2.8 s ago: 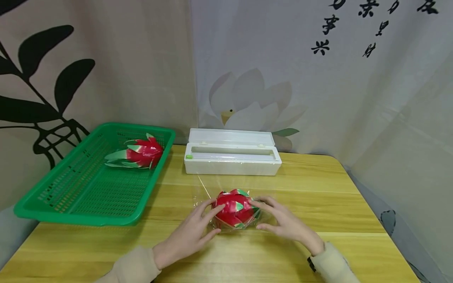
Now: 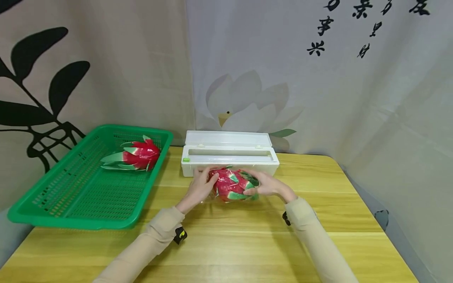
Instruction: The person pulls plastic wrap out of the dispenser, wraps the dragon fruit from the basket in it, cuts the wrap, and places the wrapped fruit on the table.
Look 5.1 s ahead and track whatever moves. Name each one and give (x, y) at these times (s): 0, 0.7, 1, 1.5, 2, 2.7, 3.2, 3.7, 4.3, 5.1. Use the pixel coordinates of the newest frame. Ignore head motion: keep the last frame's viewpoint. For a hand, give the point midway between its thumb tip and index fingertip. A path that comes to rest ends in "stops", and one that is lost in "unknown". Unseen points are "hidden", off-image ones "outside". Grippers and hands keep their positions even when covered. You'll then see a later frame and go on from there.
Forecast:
left hand: (215, 170) (209, 168) (210, 169) (211, 170) (211, 170) (208, 177) (209, 175) (186, 159) stops
right hand: (237, 180) (239, 177) (239, 178) (238, 177) (234, 178) (230, 184) (232, 183) (226, 167) (208, 157) (187, 160)

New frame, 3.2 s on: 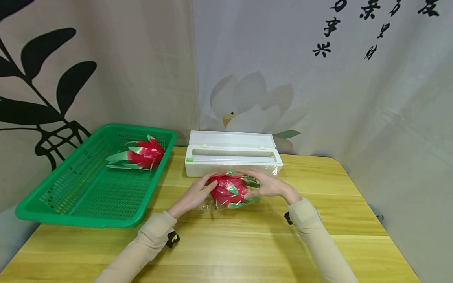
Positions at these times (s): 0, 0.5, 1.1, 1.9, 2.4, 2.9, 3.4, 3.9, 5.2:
small green sliding cutter: (190, 160) (190, 160) (190, 160) (190, 160) (190, 161) (194, 160) (209, 160) (231, 160) (237, 161)
left hand: (212, 176) (190, 159) stops
right hand: (235, 184) (229, 167) (212, 157) (190, 160) (188, 163) (193, 162) (207, 161) (225, 162) (232, 162)

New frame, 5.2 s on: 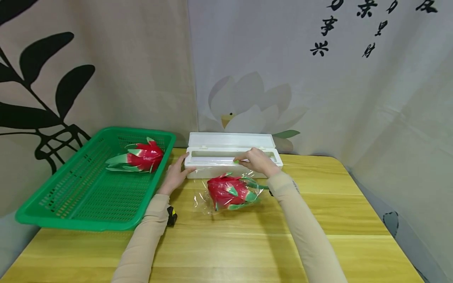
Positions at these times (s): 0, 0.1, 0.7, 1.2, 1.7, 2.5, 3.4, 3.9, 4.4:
clear plastic wrap sheet: (231, 189) (231, 189) (231, 189) (231, 189) (231, 189) (240, 204) (242, 204) (239, 205) (236, 204)
small green sliding cutter: (236, 161) (237, 161) (273, 161) (275, 163) (279, 164) stops
right hand: (232, 163) (233, 163) (266, 163) (270, 164) (268, 165) (269, 166) stops

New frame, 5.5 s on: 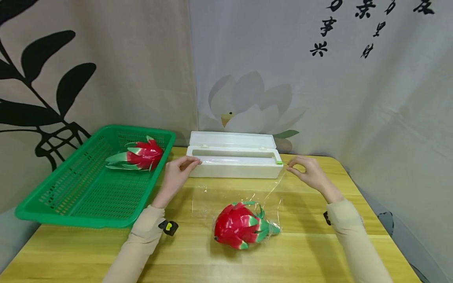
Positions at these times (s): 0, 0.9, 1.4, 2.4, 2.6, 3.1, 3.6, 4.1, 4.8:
red and green dragon fruit: (240, 226) (240, 226) (240, 226) (240, 226) (240, 226) (241, 222) (238, 220) (236, 216) (235, 213)
clear plastic wrap sheet: (240, 202) (240, 210) (240, 219) (240, 223) (240, 223) (241, 222) (239, 221) (237, 217) (237, 214)
left hand: (195, 161) (189, 184) (188, 207) (198, 244) (204, 236) (218, 225) (216, 215) (209, 203) (207, 203)
right hand: (283, 170) (294, 192) (299, 216) (275, 237) (271, 234) (260, 226) (259, 218) (263, 213) (259, 204)

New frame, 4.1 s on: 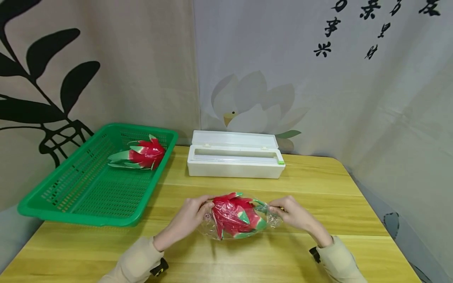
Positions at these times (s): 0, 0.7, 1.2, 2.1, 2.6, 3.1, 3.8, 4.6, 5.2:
clear plastic wrap sheet: (239, 217) (239, 213) (237, 214) (240, 214) (241, 214) (241, 215) (240, 213) (240, 209) (244, 208)
right hand: (265, 213) (261, 204) (260, 208) (262, 205) (265, 211) (266, 208) stops

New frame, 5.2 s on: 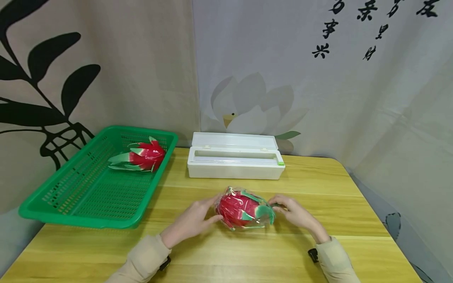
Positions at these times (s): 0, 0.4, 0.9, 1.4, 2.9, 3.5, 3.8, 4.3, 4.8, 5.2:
red and green dragon fruit: (243, 209) (244, 209) (243, 209) (239, 208) (272, 194) (296, 187) (305, 186) (320, 185) (326, 187) (326, 187)
clear plastic wrap sheet: (243, 209) (245, 209) (243, 209) (239, 208) (271, 194) (295, 187) (305, 186) (319, 185) (326, 186) (326, 186)
left hand: (219, 204) (221, 206) (217, 205) (179, 181) (166, 179) (157, 177) stops
right hand: (265, 208) (264, 200) (240, 200) (224, 209) (257, 192) (284, 185) (294, 183) (309, 181) (316, 180) (316, 177)

